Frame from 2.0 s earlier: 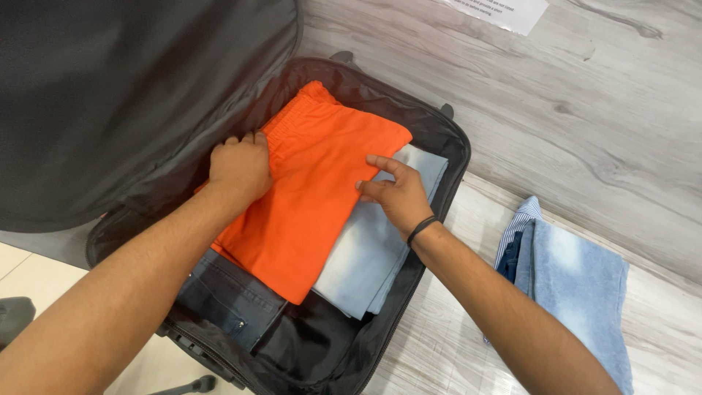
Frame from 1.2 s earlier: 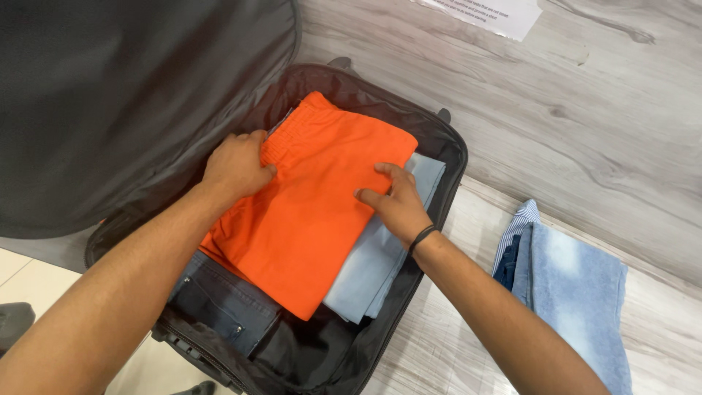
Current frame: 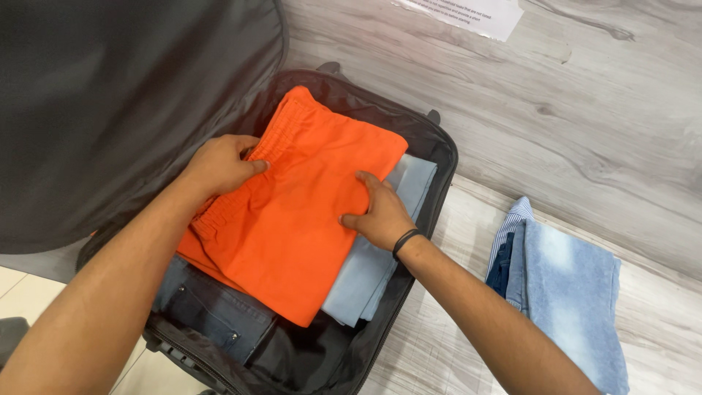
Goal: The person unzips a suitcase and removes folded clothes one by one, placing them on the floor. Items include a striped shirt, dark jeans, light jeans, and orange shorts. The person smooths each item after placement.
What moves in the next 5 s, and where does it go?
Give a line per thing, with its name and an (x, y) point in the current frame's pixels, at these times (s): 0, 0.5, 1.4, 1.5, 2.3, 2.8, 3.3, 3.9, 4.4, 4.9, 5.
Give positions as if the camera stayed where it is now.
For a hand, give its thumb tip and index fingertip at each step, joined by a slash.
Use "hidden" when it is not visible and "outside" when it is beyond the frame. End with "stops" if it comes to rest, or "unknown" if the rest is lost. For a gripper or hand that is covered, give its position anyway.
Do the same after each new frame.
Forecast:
folded orange shorts: (301, 202) (307, 212) (305, 209) (304, 209) (305, 204) (337, 201) (427, 218) (557, 282) (630, 329) (646, 340) (647, 341)
left hand: (265, 166)/(257, 142) (267, 179)/(271, 166) (268, 169)/(280, 143) (268, 169)/(279, 144) (259, 152)/(270, 124) (277, 139)/(294, 116) (354, 143)/(372, 114) (479, 209)/(482, 163) (555, 259)/(555, 220) (572, 282)/(568, 239) (575, 284)/(570, 241)
right hand: (341, 219)/(358, 171) (344, 216)/(361, 174) (354, 208)/(368, 159) (353, 206)/(368, 159) (360, 187)/(373, 140) (409, 183)/(420, 135) (498, 197)/(507, 142) (614, 272)/(623, 215) (687, 324)/(692, 272) (701, 343)/outside (701, 344)/outside

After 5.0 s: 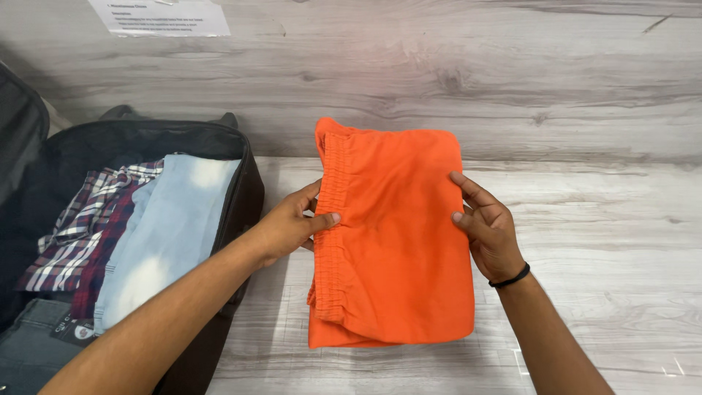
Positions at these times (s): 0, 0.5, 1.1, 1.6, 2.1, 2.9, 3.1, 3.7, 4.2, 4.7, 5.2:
left hand: (340, 216)/(340, 180) (344, 213)/(344, 182) (338, 217)/(336, 190) (337, 226)/(327, 209) (342, 246)/(312, 196) (347, 251)/(317, 191) (356, 234)/(323, 183) (401, 214)/(370, 177) (400, 218)/(368, 179) (394, 216)/(365, 182) (370, 249)/(349, 208)
right hand: (454, 216)/(452, 177) (457, 215)/(456, 180) (454, 225)/(450, 188) (449, 235)/(443, 203) (452, 250)/(454, 226) (451, 279)/(472, 233) (443, 258)/(467, 211) (405, 243)/(412, 203) (405, 244)/(411, 204) (407, 245)/(412, 206) (412, 244)/(415, 208)

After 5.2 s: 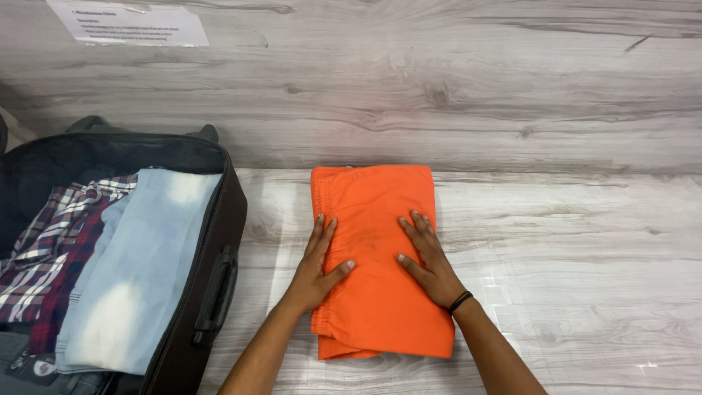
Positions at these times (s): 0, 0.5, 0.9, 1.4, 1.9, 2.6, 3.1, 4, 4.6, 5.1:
left hand: (355, 264)/(334, 220) (354, 266)/(335, 222) (353, 266)/(335, 223) (335, 258)/(316, 220) (329, 252)/(309, 220) (329, 243)/(319, 215) (330, 245)/(322, 213) (384, 285)/(354, 231) (384, 283)/(353, 230) (349, 305)/(316, 248)

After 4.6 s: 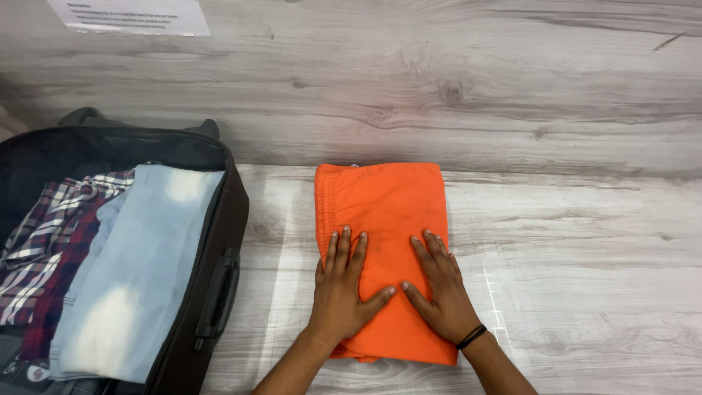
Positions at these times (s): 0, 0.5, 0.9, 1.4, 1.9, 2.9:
left hand: (394, 292)/(362, 236) (359, 318)/(325, 257) (216, 387)/(172, 303) (95, 338)/(66, 284) (108, 297)/(68, 261) (106, 281)/(80, 256)
right hand: (403, 285)/(415, 238) (370, 304)/(374, 255) (252, 360)/(239, 296) (114, 382)/(97, 327) (110, 350)/(109, 309) (116, 355)/(122, 312)

